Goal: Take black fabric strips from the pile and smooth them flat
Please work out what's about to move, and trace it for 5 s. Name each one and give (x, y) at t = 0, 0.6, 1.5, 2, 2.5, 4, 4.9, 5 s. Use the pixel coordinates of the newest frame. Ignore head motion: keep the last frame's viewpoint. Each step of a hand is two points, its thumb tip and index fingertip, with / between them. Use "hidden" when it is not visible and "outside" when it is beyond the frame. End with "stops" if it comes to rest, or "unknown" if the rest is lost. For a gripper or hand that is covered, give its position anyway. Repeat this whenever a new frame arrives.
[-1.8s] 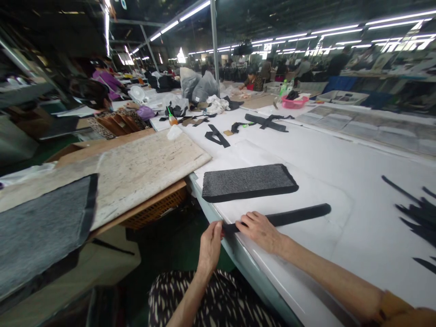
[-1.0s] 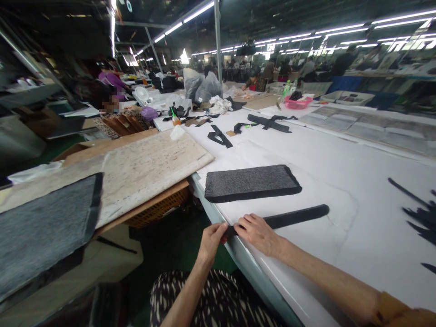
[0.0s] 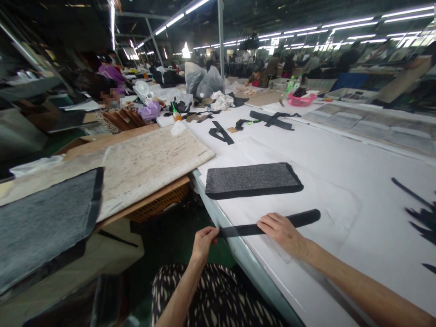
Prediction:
black fabric strip: (260, 228) (250, 237) (247, 228) (232, 236) (223, 241) (229, 242) stops
left hand: (221, 228)/(219, 236) (206, 241)/(203, 249) (200, 237)/(198, 245) (199, 244)/(195, 251) (189, 251)/(188, 254) (231, 231)/(226, 244) (228, 233)/(223, 245) (228, 232)/(223, 245)
right hand: (264, 226)/(258, 228) (276, 231)/(267, 233) (280, 217)/(274, 221) (255, 225)/(253, 228) (247, 225)/(247, 230) (254, 212)/(248, 211) (252, 214)/(244, 213) (250, 214)/(244, 215)

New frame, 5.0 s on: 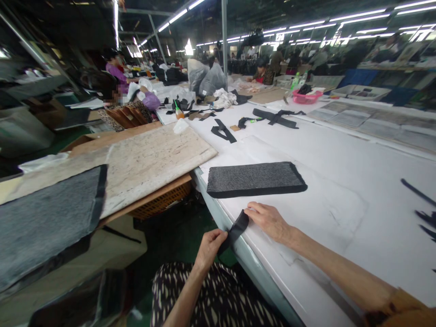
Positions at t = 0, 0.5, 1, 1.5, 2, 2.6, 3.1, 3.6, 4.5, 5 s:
black fabric strip: (228, 239) (226, 239) (226, 240) (226, 240) (228, 241) (225, 244) (225, 242) (225, 242) (233, 238) (221, 245)
left hand: (229, 231)/(224, 245) (227, 233)/(224, 245) (226, 233)/(222, 246) (226, 234)/(223, 246) (228, 234)/(224, 247) (226, 234)/(222, 248) (225, 235)/(222, 249) (226, 235)/(223, 248) (231, 233)/(229, 243) (217, 242)/(215, 253)
right hand: (252, 214)/(246, 214) (246, 214)/(245, 218) (248, 214)/(246, 220) (249, 216)/(244, 210) (252, 215)/(244, 214) (252, 215)/(246, 217) (251, 215)/(243, 215) (252, 217)/(252, 225) (259, 222)/(255, 225) (245, 226)/(242, 228)

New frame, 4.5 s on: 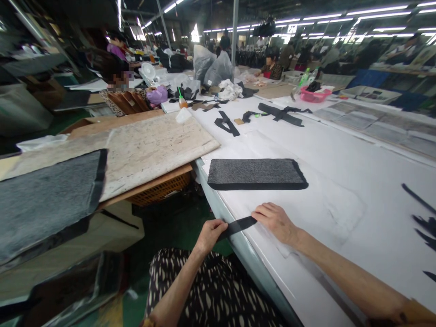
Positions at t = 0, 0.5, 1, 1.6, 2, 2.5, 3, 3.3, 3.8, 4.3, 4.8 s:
black fabric strip: (230, 229) (217, 235) (218, 236) (217, 240) (227, 239) (229, 239) (235, 239) (243, 237) (252, 235) (393, 178) outside
left hand: (229, 224)/(226, 234) (215, 232)/(212, 242) (215, 232)/(212, 243) (214, 234)/(209, 247) (225, 232)/(223, 244) (229, 231)/(227, 244) (231, 232)/(227, 244) (243, 233)/(240, 245) (241, 235)/(235, 247) (235, 229)/(227, 243) (230, 231)/(226, 244)
right hand: (257, 215)/(253, 218) (243, 218)/(240, 220) (252, 220)/(243, 217) (262, 218)/(248, 218) (233, 228)/(234, 230) (248, 224)/(251, 232) (287, 207)/(286, 216) (238, 235)/(241, 237) (268, 215)/(271, 223) (370, 186)/(368, 194) unknown

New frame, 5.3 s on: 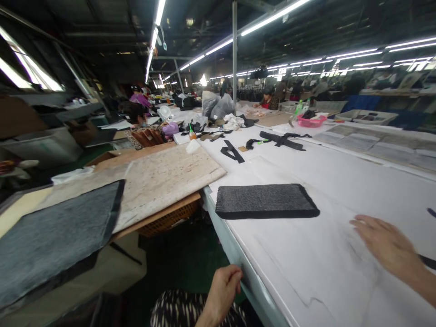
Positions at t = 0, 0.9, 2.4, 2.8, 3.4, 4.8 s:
black fabric strip: hidden (271, 217) (424, 214) (396, 222) (297, 235) (284, 246)
left hand: (240, 272)/(240, 289) (244, 256)/(251, 267) (235, 233)/(245, 222) (236, 233)/(245, 224) (253, 234)/(255, 246) (244, 251)/(247, 255)
right hand: (363, 225)/(351, 228) (245, 216)/(243, 222) outside (408, 212)/(414, 215) (272, 239)/(263, 241) (296, 246)/(281, 246)

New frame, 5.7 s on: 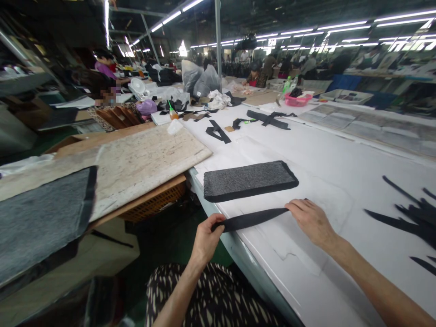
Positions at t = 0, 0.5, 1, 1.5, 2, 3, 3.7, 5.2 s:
black fabric strip: (260, 216) (264, 211) (274, 214) (276, 211) (272, 220) (289, 218) stops
left hand: (223, 227)/(226, 221) (225, 225)/(235, 220) (242, 228)/(251, 223) (245, 238)/(251, 232) (243, 242)/(248, 237) (244, 242)/(250, 237) (227, 231)/(235, 227) (234, 233)/(238, 235)
right hand: (297, 207)/(285, 209) (307, 201)/(299, 199) (322, 193)/(312, 189) (326, 200)/(315, 190) (288, 212)/(285, 218) (262, 226)/(258, 228) (250, 227)/(248, 229) (249, 227)/(247, 229)

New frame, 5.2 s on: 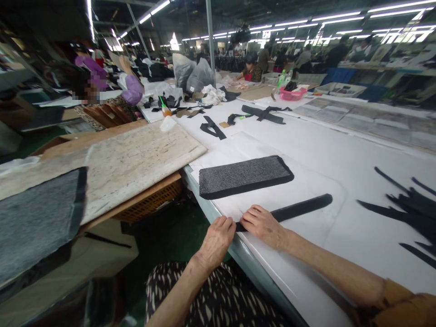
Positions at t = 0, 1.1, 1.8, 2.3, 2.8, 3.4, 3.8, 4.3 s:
black fabric strip: (282, 213) (281, 215) (278, 217) (277, 218) (257, 227) (240, 234) (234, 235) (235, 234)
left hand: (231, 230)/(235, 231) (213, 225)/(218, 225) (228, 223)/(226, 235) (222, 226)/(221, 237) (212, 232)/(210, 242) (203, 244)/(198, 254) (193, 237)/(195, 241) (231, 231)/(231, 245)
right hand: (245, 223)/(244, 225) (247, 225)/(245, 229) (241, 227)/(241, 230) (250, 223)/(244, 226) (258, 227)/(249, 227) (250, 226)/(245, 230) (247, 225)/(243, 230) (245, 227)/(244, 230)

